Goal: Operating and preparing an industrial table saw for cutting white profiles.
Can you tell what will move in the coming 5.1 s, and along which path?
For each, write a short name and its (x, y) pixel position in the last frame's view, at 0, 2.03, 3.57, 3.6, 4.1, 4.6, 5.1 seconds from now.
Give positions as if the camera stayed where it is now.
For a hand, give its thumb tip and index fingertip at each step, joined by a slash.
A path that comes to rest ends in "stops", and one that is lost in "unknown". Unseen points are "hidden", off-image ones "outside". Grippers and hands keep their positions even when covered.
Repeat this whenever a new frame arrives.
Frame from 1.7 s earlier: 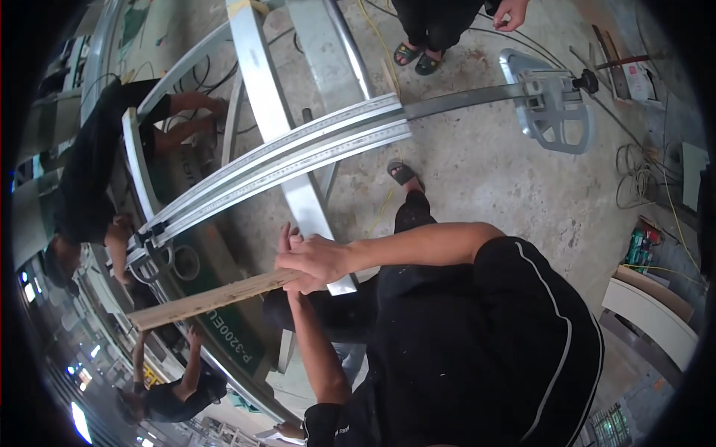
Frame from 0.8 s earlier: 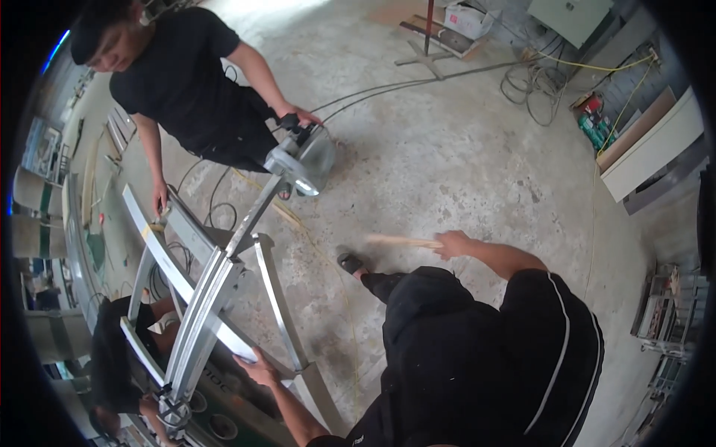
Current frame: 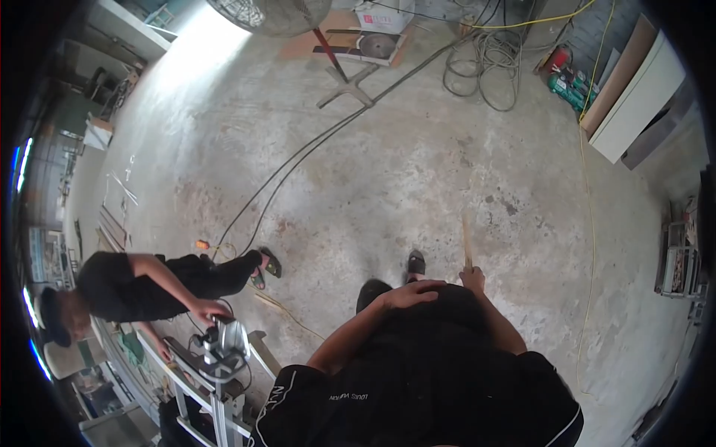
wooden strip: (467, 242) (468, 72) (468, 80) (470, 80) (511, 126) (457, 274) (399, 361)
large circular saw blade: (377, 46) (389, 55) (429, 46) (432, 46) (495, 58) (572, 162) (533, 376)
left hand: (438, 295)/(444, 286) (370, 69)/(366, 70) (407, 63)/(408, 67) (410, 65)/(411, 69) (456, 56)/(462, 63) (579, 133)/(570, 154) (529, 352)/(511, 361)
right hand: (460, 271)/(470, 271) (463, 74)/(460, 75) (456, 83)/(453, 86) (456, 81)/(453, 85) (472, 104)/(478, 112) (473, 199)/(485, 211) (429, 315)/(438, 322)

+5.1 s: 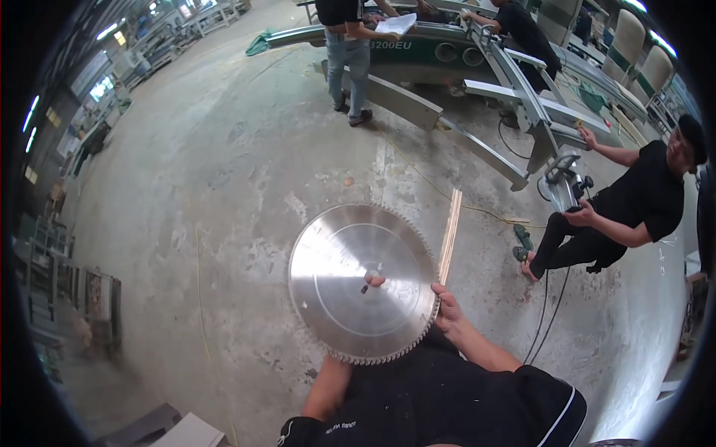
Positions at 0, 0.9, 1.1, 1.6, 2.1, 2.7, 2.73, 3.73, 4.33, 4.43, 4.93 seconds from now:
wooden strip: (450, 240) (443, 89) (470, 72) (498, 80) (489, 91) (539, 68) (542, 70) (546, 78) stops
large circular saw blade: (365, 284) (386, 82) (391, 70) (401, 51) (407, 46) (414, 43) (414, 44) (419, 33) outside stops
left hand: (346, 289)/(362, 276) (379, 79)/(385, 91) (387, 65)/(391, 79) (400, 48)/(400, 56) (400, 43)/(408, 48) (407, 42)/(418, 44) (408, 41)/(418, 44) (404, 22)/(417, 24) (428, 26)/(432, 28) (431, 36)/(434, 37) (420, 47)/(423, 50)
right hand: (438, 292)/(422, 285) (439, 118)/(439, 119) (457, 97)/(459, 97) (484, 99)/(489, 99) (475, 104)/(479, 105) (522, 81)/(529, 84) (524, 83)/(531, 87) (528, 89)/(534, 94) stops

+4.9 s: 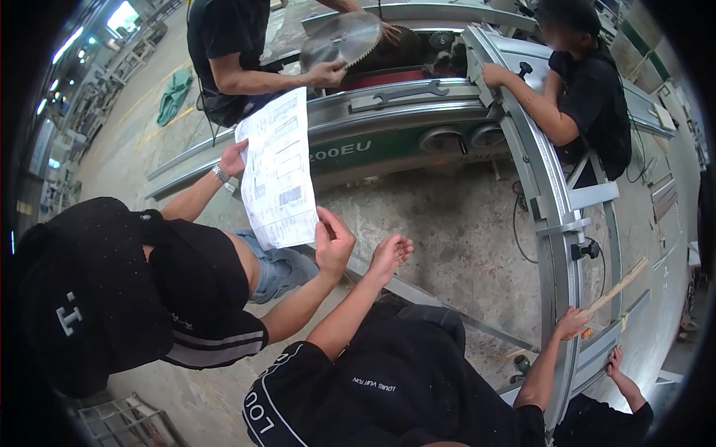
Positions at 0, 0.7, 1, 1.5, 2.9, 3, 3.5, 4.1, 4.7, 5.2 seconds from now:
left hand: (398, 236)/(405, 241) (409, 239)/(413, 243) stops

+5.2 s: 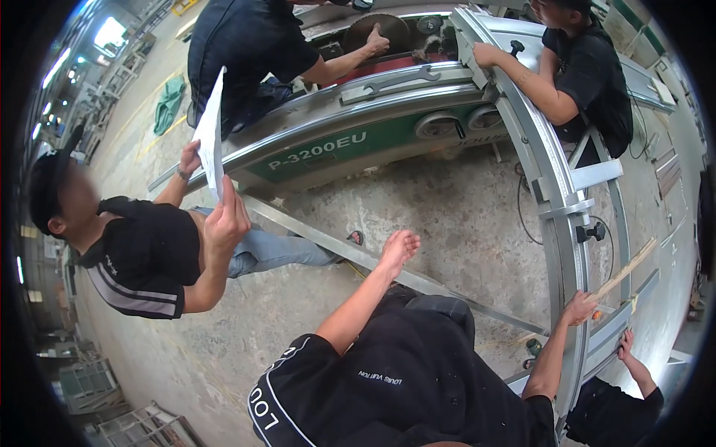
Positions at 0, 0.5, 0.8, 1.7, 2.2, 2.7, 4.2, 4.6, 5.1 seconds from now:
left hand: (409, 233)/(411, 234) (404, 236)/(406, 237) (403, 236)/(405, 238) (403, 237)/(404, 238) (402, 238)/(404, 239) (375, 276)/(377, 282) (380, 274)/(381, 276) stops

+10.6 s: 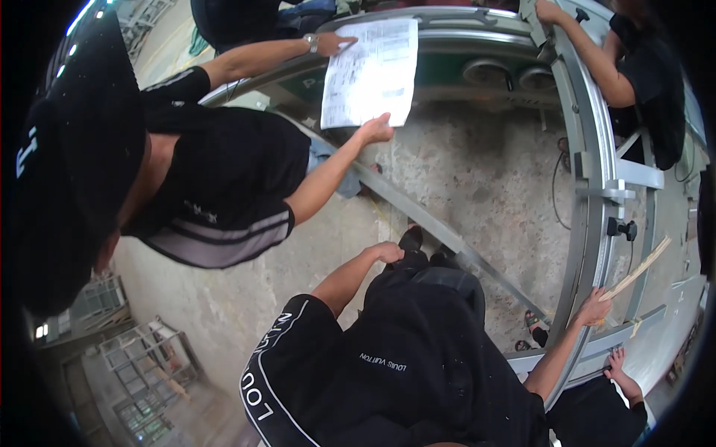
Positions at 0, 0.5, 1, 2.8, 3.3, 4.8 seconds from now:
left hand: (404, 256)/(398, 260) (395, 282)/(385, 287) (476, 241)/(473, 229) (513, 233)/(516, 228) (523, 245)/(530, 236) (520, 243)/(526, 236)
right hand: (601, 284)/(602, 298) (607, 282)/(605, 286) (605, 286)/(607, 288) (607, 288)/(621, 288) (609, 299)/(616, 300) (606, 300)/(611, 302)

